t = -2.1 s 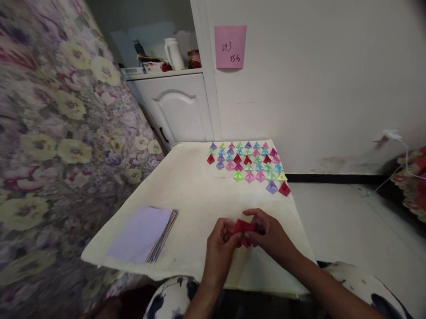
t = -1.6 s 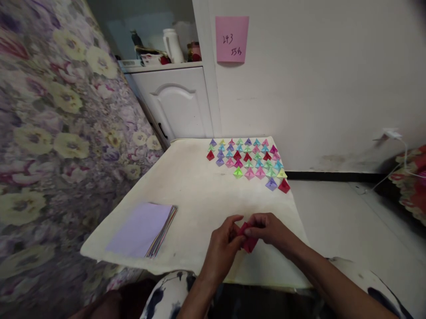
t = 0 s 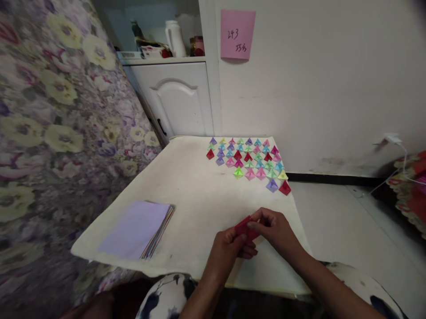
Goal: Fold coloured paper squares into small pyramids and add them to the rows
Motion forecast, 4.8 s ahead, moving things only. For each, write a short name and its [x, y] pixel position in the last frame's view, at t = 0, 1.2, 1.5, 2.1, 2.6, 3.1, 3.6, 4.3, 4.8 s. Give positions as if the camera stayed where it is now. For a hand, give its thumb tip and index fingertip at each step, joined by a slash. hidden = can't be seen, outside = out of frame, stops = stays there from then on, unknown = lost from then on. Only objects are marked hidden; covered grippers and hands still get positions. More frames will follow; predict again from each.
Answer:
red folded paper: [247, 228] [244, 225] [243, 225] [244, 226] [239, 222] [235, 223] [232, 222] [239, 222] [246, 230]
left hand: [250, 235]/[251, 237] [249, 231]/[252, 232] [248, 230]/[251, 232] [247, 229]/[251, 230] [240, 226]/[245, 230] [238, 229]/[241, 227] [229, 221]/[237, 224] [241, 228]/[241, 230] [247, 232]/[246, 235]
right hand: [250, 223]/[252, 226] [249, 225]/[251, 216] [250, 224]/[251, 215] [248, 227]/[250, 226] [248, 230]/[240, 228] [246, 238]/[233, 227] [246, 243]/[234, 233] [243, 229]/[247, 232] [248, 223]/[248, 227]

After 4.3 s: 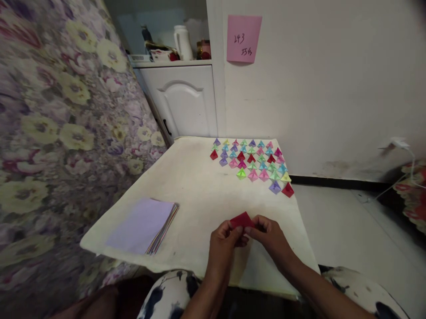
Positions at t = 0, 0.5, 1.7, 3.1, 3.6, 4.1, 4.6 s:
red folded paper: [242, 222] [249, 229] [256, 239] [245, 228] [241, 226] [242, 225] [251, 232]
left hand: [244, 227]/[244, 229] [250, 231]/[249, 235] [254, 235]/[251, 240] [240, 224]/[240, 233] [245, 227]/[244, 234] [248, 231]/[246, 233] [253, 237]/[252, 239]
right hand: [246, 228]/[250, 231] [251, 222]/[251, 227] [251, 227]/[253, 229] [249, 230]/[252, 235] [250, 225]/[253, 230] [250, 228]/[251, 222] [251, 223]/[252, 228]

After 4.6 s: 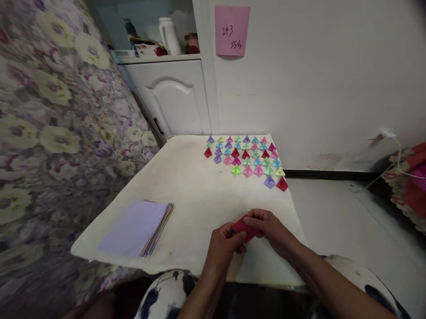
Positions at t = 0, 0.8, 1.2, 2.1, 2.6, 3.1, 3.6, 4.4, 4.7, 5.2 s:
red folded paper: [246, 229] [243, 231] [237, 229] [241, 228] [242, 227] [235, 222] [238, 225] [238, 225] [241, 231] [239, 228]
left hand: [248, 233]/[247, 235] [245, 233]/[243, 228] [241, 228]/[238, 230] [240, 227]/[238, 230] [242, 227]/[242, 230] [235, 220]/[236, 224] [239, 223]/[242, 226] [237, 222]/[239, 227] [238, 223]/[241, 227] [235, 222]/[241, 221]
right hand: [245, 219]/[246, 224] [245, 224]/[249, 227] [244, 222]/[247, 235] [242, 230]/[246, 230] [240, 231]/[244, 228] [242, 222]/[243, 226] [242, 229]/[241, 233] [246, 224]/[243, 222] [246, 227]/[241, 222] [246, 223]/[247, 224]

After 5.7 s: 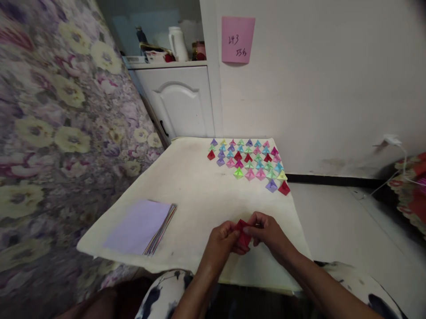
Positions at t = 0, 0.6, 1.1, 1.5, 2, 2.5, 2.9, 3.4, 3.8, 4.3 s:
red folded paper: [243, 234] [243, 239] [242, 235] [241, 234] [241, 233] [240, 226] [239, 224] [240, 225] [240, 227] [240, 222]
left hand: [243, 231]/[243, 234] [247, 233]/[243, 237] [244, 233]/[237, 233] [242, 240]/[238, 231] [243, 231]/[237, 232] [242, 228]/[239, 222] [242, 227]/[245, 229] [242, 228]/[243, 231] [241, 230]/[246, 232] [239, 233]/[246, 220]
right hand: [244, 229]/[251, 230] [242, 230]/[252, 233] [249, 234]/[247, 231] [252, 234]/[248, 232] [251, 231]/[245, 229] [244, 230]/[246, 229] [248, 227]/[247, 216] [251, 227]/[245, 224] [251, 229]/[246, 227] [245, 232]/[241, 232]

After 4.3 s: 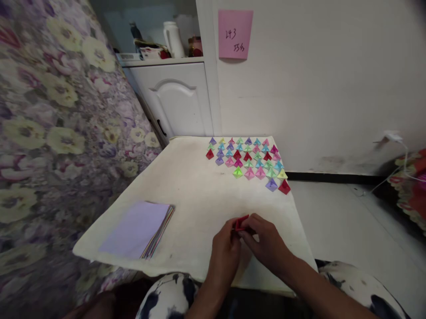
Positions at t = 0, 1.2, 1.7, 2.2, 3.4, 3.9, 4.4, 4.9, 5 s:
left hand: [239, 234]/[246, 221] [240, 226]/[240, 232] [242, 226]/[245, 232] [246, 230]/[249, 237] [241, 230]/[245, 238] [233, 225]/[242, 229] [233, 221]/[242, 232] [244, 229]/[246, 235] [245, 230]/[246, 236]
right hand: [245, 233]/[241, 234] [245, 232]/[240, 213] [245, 223]/[247, 229] [247, 221]/[247, 225] [246, 236]/[239, 239] [242, 231]/[235, 233] [246, 230]/[239, 232] [247, 229]/[244, 227] [246, 230]/[244, 228]

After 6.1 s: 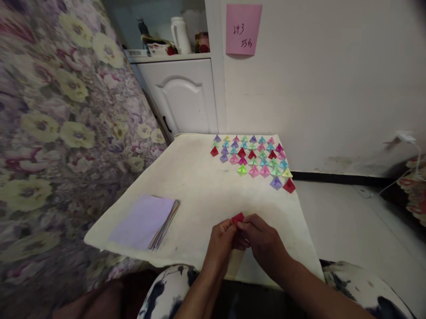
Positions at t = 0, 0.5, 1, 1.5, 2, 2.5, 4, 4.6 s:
red folded paper: [238, 220] [235, 218] [245, 224] [247, 226] [246, 227] [247, 231] [243, 225] [246, 218]
left hand: [242, 225]/[246, 230] [237, 216]/[241, 226] [247, 224]/[250, 231] [247, 224]/[248, 231] [246, 223]/[245, 230] [247, 226]/[246, 231] [242, 223]/[244, 227] [246, 224]/[247, 219]
right hand: [245, 230]/[237, 232] [247, 233]/[233, 229] [248, 219]/[248, 220] [249, 219]/[251, 225] [249, 222]/[252, 228] [249, 223]/[253, 229] [244, 227]/[244, 226] [250, 220]/[251, 220]

